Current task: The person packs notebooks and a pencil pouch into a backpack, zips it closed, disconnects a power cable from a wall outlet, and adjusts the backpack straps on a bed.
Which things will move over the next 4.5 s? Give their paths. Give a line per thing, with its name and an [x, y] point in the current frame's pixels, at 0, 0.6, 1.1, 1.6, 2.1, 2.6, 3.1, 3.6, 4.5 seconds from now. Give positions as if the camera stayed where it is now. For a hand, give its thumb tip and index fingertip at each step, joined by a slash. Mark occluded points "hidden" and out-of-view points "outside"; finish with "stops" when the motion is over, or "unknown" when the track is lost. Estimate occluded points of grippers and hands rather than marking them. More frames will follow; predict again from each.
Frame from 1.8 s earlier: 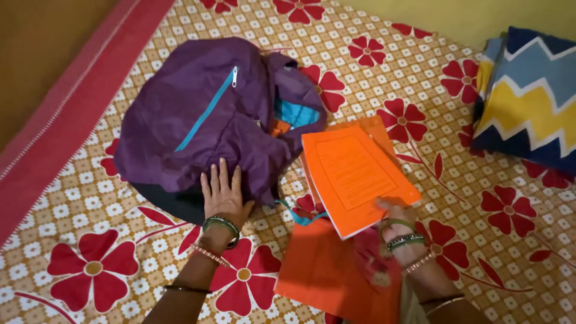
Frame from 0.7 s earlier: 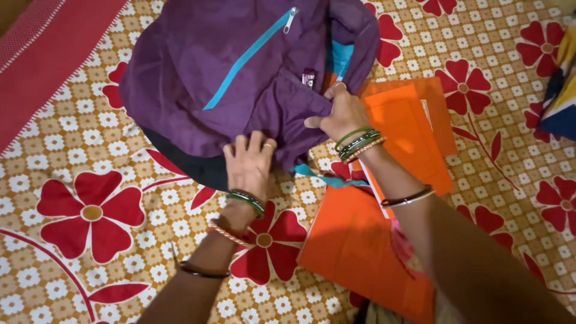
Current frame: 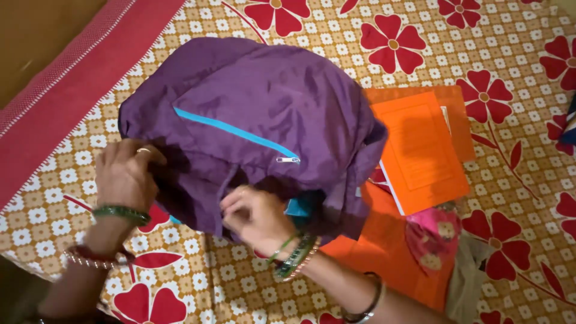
purple backpack: [252, 135] [245, 142] [235, 137] [211, 143] [218, 129] [218, 129] [218, 129] [218, 129] [231, 122]
orange notebook: [419, 151] [419, 151] [419, 151] [419, 151] [419, 151] [459, 151] [521, 160] [400, 207] [465, 223]
left hand: [146, 167]/[159, 158] [188, 167]/[125, 181] [132, 94]/[117, 76] [286, 203]/[262, 143] [331, 197]/[340, 161] [339, 200]/[344, 180] [358, 173]/[345, 165] [348, 192]/[330, 175] [264, 146]/[256, 135]
right hand: [225, 216]/[226, 208] [289, 179]/[279, 147] [247, 184]/[247, 168] [329, 185]/[333, 170] [393, 208]/[431, 178] [428, 198]/[429, 188] [515, 184]/[516, 157] [458, 215]/[437, 203] [508, 236]/[499, 198]

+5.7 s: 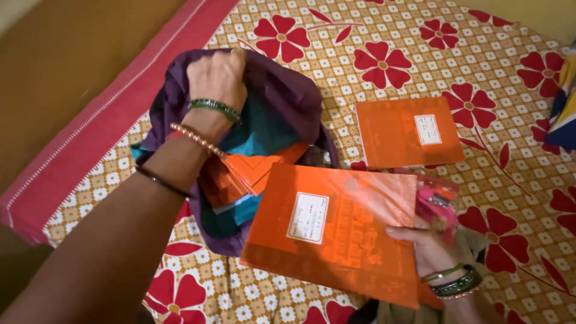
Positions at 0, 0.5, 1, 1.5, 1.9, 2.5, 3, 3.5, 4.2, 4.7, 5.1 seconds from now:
orange notebook: [333, 229] [278, 188] [254, 178] [252, 175] hidden hidden hidden hidden hidden hidden hidden
red-orange notebook: [429, 293] [429, 293] [429, 293] [429, 293] [429, 293] [429, 293] [394, 226] [409, 234] [464, 220] [428, 211] [353, 219]
left hand: [229, 74]/[234, 64] [238, 84]/[238, 69] [226, 109]/[232, 96] [238, 131]/[236, 103] [286, 162]/[286, 111] [352, 208]/[354, 177] [349, 215]/[351, 187] [362, 202]/[375, 175] [397, 199]/[406, 188] [390, 203]/[403, 196] [309, 207]/[316, 199]
right hand: [392, 231]/[382, 208] [301, 200]/[307, 183] [267, 184]/[272, 174] [269, 173]/[266, 169] [308, 178]/[303, 177] [362, 218]/[369, 202] [383, 226]/[398, 199] [391, 218]/[398, 204] [446, 202]/[444, 199] [439, 213]/[421, 213] [388, 225]/[380, 219]

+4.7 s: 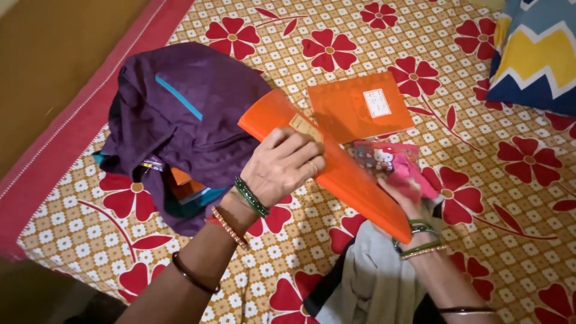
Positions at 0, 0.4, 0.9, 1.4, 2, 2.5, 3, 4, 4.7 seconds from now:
purple backpack: [184, 131] [184, 131] [184, 131] [188, 128] [194, 122] [190, 135] [189, 137] [185, 142] [174, 143]
red-orange notebook: [326, 164] [283, 185] [315, 187] [334, 191] [273, 196] [240, 196] [197, 169] [174, 182] hidden
left hand: [312, 168]/[319, 159] [258, 187]/[264, 179] [221, 182]/[220, 151] [221, 162]/[223, 158] [186, 84]/[174, 77] [124, 72]/[117, 76] [135, 89]/[128, 88] [193, 144]/[193, 145] [190, 139]/[183, 137]
right hand: [382, 179]/[369, 182] [342, 197]/[337, 194] [358, 199]/[359, 184] [394, 198]/[393, 178] [333, 201]/[334, 178] [289, 218]/[303, 200] [231, 180]/[248, 168] [221, 162]/[215, 154] [326, 155]/[324, 155]

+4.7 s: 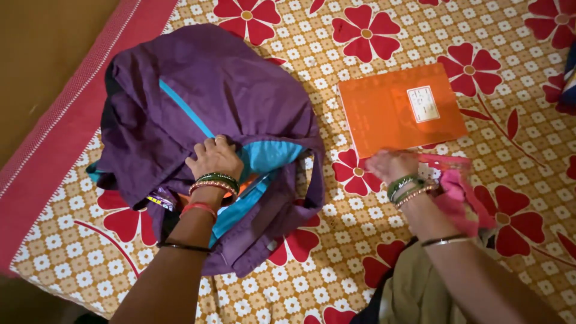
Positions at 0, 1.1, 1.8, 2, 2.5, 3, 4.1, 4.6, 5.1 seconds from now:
purple backpack: [207, 144] [203, 136] [206, 130] [211, 131] [224, 126] [215, 122] [227, 130] [225, 125] [217, 128]
darker orange notebook: [401, 109] [393, 117] [381, 150] [380, 147] [439, 182] [342, 219] [250, 174] [252, 171] hidden
left hand: [232, 145]/[221, 140] [231, 146]/[217, 138] [234, 139]/[220, 133] [236, 139]/[221, 132] [259, 159]/[254, 130] [207, 105]/[206, 79] [211, 131]/[211, 106] [229, 141]/[219, 120] [310, 185]/[304, 127]
right hand: [381, 152]/[376, 151] [429, 139]/[416, 141] [403, 184]/[388, 177] [405, 174]/[403, 161] [491, 197]/[484, 170] [403, 222]/[390, 199] [262, 186]/[253, 183] [254, 171]/[245, 158] [332, 179]/[325, 173]

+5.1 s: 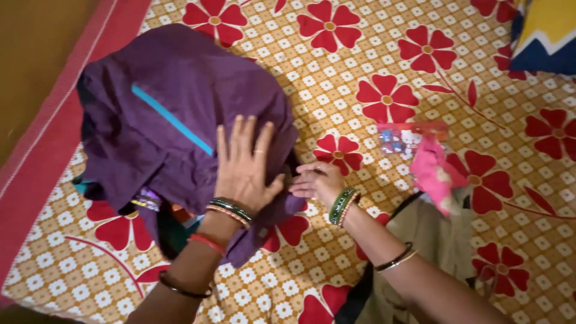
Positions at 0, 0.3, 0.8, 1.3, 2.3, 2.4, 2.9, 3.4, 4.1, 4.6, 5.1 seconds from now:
purple backpack: [187, 140] [187, 140] [187, 140] [187, 140] [187, 140] [187, 140] [187, 140] [187, 140] [213, 126] [218, 129] [220, 130]
Hello Kitty pencil pouch: [410, 138] [410, 138] [461, 107] [440, 119] [407, 122] [407, 122] [409, 118] [404, 130] [280, 190] [260, 190] [262, 186]
pink cloth: [436, 171] [436, 171] [436, 171] [482, 142] [528, 179] stops
grey and black garment: [419, 261] [419, 261] [419, 261] [419, 261] [443, 208] [438, 210] [437, 228] stops
left hand: [281, 180]/[265, 123] [353, 170]/[341, 137] [392, 157]/[383, 136] [400, 146]/[386, 136] [418, 209]/[409, 199] [410, 195]/[402, 190] [356, 168]/[354, 161] [342, 161]/[341, 131] [225, 152]/[224, 142] [223, 161]/[225, 149] [243, 173]/[250, 158]
right hand: [305, 174]/[299, 169] [372, 158]/[370, 156] [431, 145]/[433, 132] [436, 173]/[431, 171] [445, 174]/[456, 154] [437, 167]/[439, 146] [410, 146]/[406, 126] [421, 133]/[421, 124] [293, 187]/[300, 175] [296, 183]/[285, 180] [295, 177]/[304, 165]

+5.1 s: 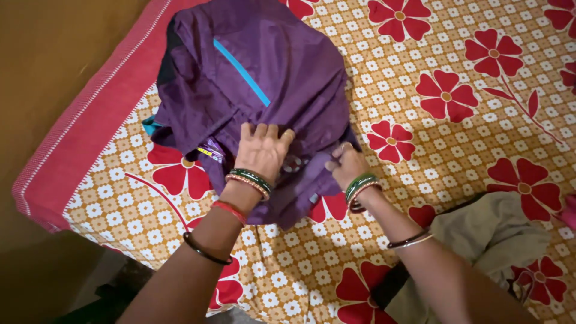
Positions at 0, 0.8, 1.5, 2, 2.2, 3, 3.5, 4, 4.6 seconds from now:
purple backpack: [254, 103] [250, 108] [246, 112] [241, 114] [241, 114] [253, 110] [249, 115] [247, 112] [241, 118]
left hand: [277, 146]/[287, 133] [266, 186]/[268, 170] [276, 192]/[258, 170] [313, 162]/[315, 128] [304, 165]/[320, 129] [309, 187]/[314, 163] [310, 174]/[308, 167] [289, 178]/[286, 177] [223, 212]/[217, 211]
right hand: [325, 164]/[336, 154] [347, 167]/[342, 163] [335, 131]/[332, 117] [329, 128]/[334, 126] [336, 137]/[341, 137] [319, 185]/[326, 180] [318, 175]/[315, 171] [314, 167]/[316, 164] [272, 202]/[270, 184]

